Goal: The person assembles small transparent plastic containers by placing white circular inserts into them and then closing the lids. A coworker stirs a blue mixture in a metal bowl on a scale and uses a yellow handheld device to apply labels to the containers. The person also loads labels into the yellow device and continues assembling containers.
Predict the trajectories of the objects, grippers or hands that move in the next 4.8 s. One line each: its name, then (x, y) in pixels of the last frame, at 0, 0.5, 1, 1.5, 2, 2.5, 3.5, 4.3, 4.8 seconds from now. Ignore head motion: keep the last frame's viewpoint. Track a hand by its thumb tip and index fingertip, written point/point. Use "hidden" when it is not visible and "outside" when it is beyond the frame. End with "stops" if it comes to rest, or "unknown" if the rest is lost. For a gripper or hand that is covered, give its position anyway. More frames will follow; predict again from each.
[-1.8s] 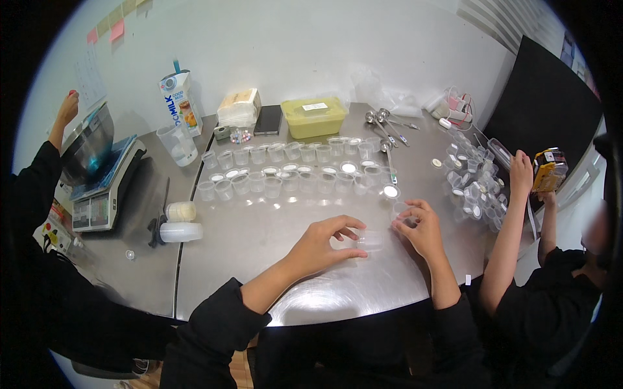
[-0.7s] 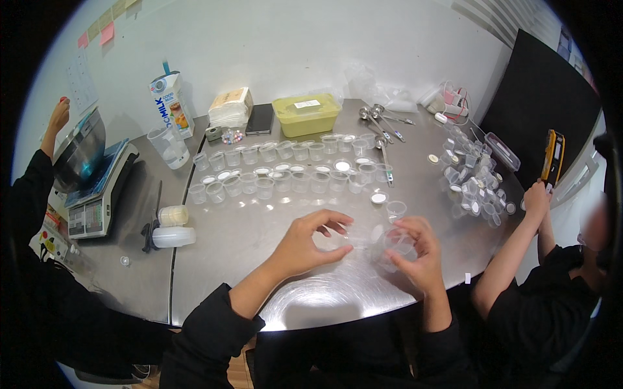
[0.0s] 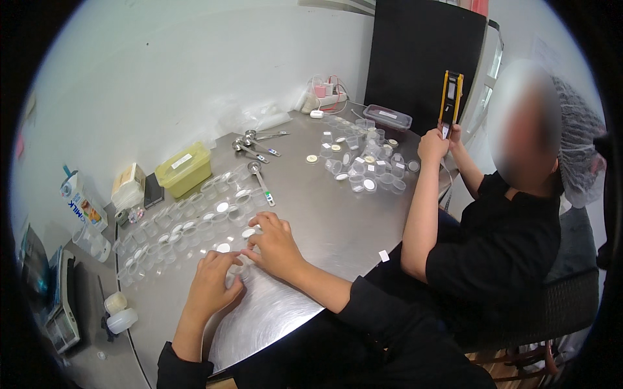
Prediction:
clear hinged-lid sauce cup: (232, 266) (235, 257) stops
left hand: (238, 281)/(238, 265) (240, 273)/(235, 262) (240, 270)/(233, 252) (239, 271)/(229, 250) (237, 272)/(228, 253) (233, 270)/(224, 252) (235, 272)/(226, 255) (231, 268)/(221, 253) (231, 269)/(220, 255)
right hand: (245, 254)/(253, 250) (245, 248)/(253, 246) (247, 247)/(253, 243) (249, 246)/(255, 241) (251, 246)/(256, 241) (252, 243)/(257, 239) (253, 242)/(257, 237) (443, 115)/(432, 109) (422, 105)/(417, 94)

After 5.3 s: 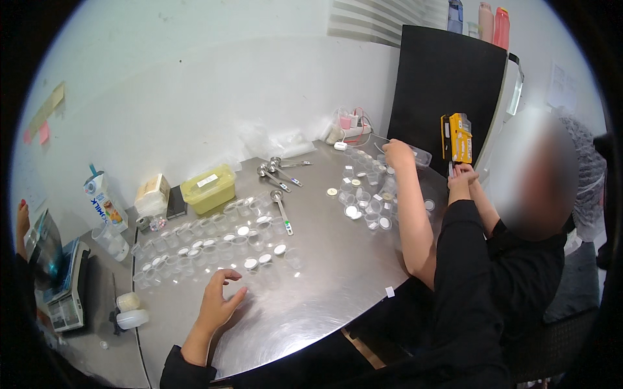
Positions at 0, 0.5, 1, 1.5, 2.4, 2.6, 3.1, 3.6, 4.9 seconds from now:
stack of clear plastic cups: (132, 318) (132, 318) (132, 318) (132, 318) (178, 348) (177, 348) (176, 348) (159, 349) (182, 341)
clear hinged-lid sauce cup: hidden hidden hidden hidden hidden hidden hidden (193, 333) (233, 279)
left hand: (245, 291)/(237, 277) (247, 290)/(238, 274) (252, 290)/(245, 273) (223, 287)/(210, 265) (185, 360)/(171, 337) (185, 360)/(171, 337) (184, 358)/(170, 340) (168, 357)/(153, 340) (186, 351)/(171, 333)
right hand: (406, 133)/(397, 133) (458, 107)/(446, 101) (295, 243)/(294, 221) (301, 264)/(301, 242) (192, 359)/(177, 338) (193, 360)/(179, 338) (192, 357)/(179, 337) (194, 346)/(185, 326) (207, 338)/(189, 315)

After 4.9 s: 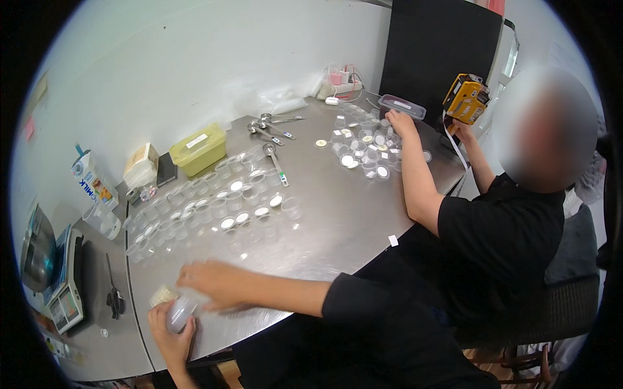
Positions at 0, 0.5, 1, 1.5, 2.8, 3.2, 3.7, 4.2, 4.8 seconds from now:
clear hinged-lid sauce cup: hidden hidden (202, 279) (222, 243) hidden hidden (217, 239) stops
clear hinged-lid sauce cup: hidden hidden hidden hidden (192, 255) (205, 248) stops
clear hinged-lid sauce cup: hidden hidden hidden hidden hidden hidden hidden (190, 299) (182, 250)
right hand: (205, 306)/(184, 282) (200, 325)/(181, 304) (201, 293)/(197, 280) (221, 260)/(223, 252) (187, 273)/(188, 258) (203, 263)/(205, 257) (197, 316)/(177, 298) (200, 315)/(184, 297) (189, 269)/(189, 261)

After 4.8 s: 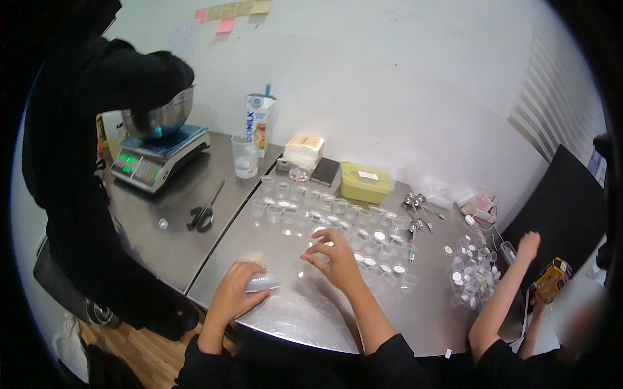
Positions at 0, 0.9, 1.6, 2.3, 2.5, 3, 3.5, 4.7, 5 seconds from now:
stack of clear plastic cups: (260, 282) (262, 282) (250, 277) (256, 279) (257, 281) (253, 278) (254, 279) (256, 281) (248, 275)
clear hinged-lid sauce cup: (319, 247) (312, 262) (316, 255) stops
left hand: (267, 294)/(261, 274) (266, 293)/(261, 268) (255, 289)/(247, 264) (260, 290)/(255, 268) (260, 291)/(256, 268) (255, 289)/(251, 267) (257, 290)/(252, 269) (257, 291)/(253, 268) (248, 287)/(248, 263)
right hand: (303, 261)/(309, 256) (297, 277)/(294, 253) (285, 278)/(289, 258) (297, 276)/(304, 257) (371, 308)/(388, 289) (375, 319)/(391, 304) (358, 321)/(371, 304) (291, 304)/(308, 278) (268, 302)/(281, 281)

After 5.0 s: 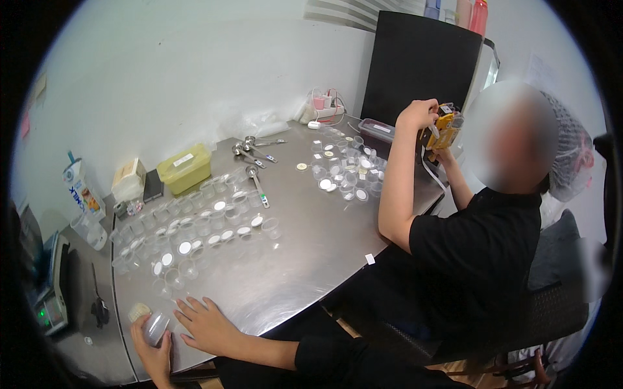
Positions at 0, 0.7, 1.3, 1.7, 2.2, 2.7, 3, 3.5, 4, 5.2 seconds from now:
left hand: (165, 336)/(146, 319) (164, 342)/(141, 329) (166, 343)/(144, 330) (166, 344)/(147, 331) (163, 343)/(145, 331) (161, 343)/(143, 332) (162, 342)/(144, 332) (165, 341)/(146, 330) (170, 342)/(148, 330) (181, 358)/(133, 323)
right hand: (186, 336)/(179, 310) (167, 333)/(150, 324) (173, 338)/(153, 324) (268, 286)/(271, 256) (249, 294)/(254, 260) (231, 301)/(240, 271) (218, 307)/(217, 281) (183, 329)/(172, 313) (173, 337)/(157, 328) (164, 332)/(149, 323)

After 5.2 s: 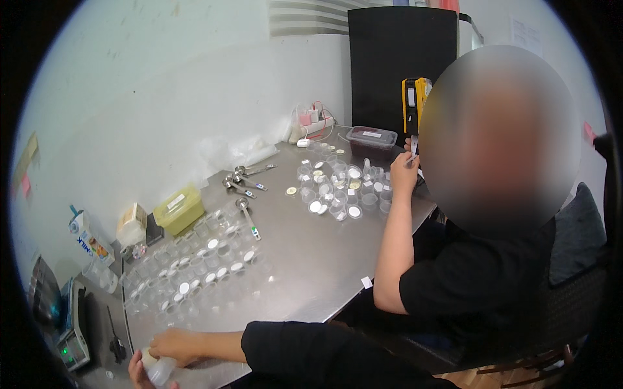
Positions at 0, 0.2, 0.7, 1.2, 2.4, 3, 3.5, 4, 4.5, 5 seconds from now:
stack of clear plastic cups: (162, 369) (164, 368) (171, 360) (173, 357) (174, 359) (169, 367) (166, 375) (166, 374) (168, 377) (166, 373)
clear hinged-lid sauce cup: hidden hidden hidden hidden hidden (180, 356) (153, 324) (160, 331) (154, 325) hidden
clear hinged-lid sauce cup: hidden hidden hidden hidden hidden hidden hidden hidden (172, 367) (142, 333)
right hand: (177, 365)/(161, 358) (180, 361)/(163, 354) (188, 359)/(174, 349) (190, 358)/(177, 348) (189, 358)/(176, 347) (193, 361)/(181, 352) (155, 337)/(157, 331) (169, 348)/(153, 331) (177, 384)/(162, 369) (147, 347)/(148, 336)

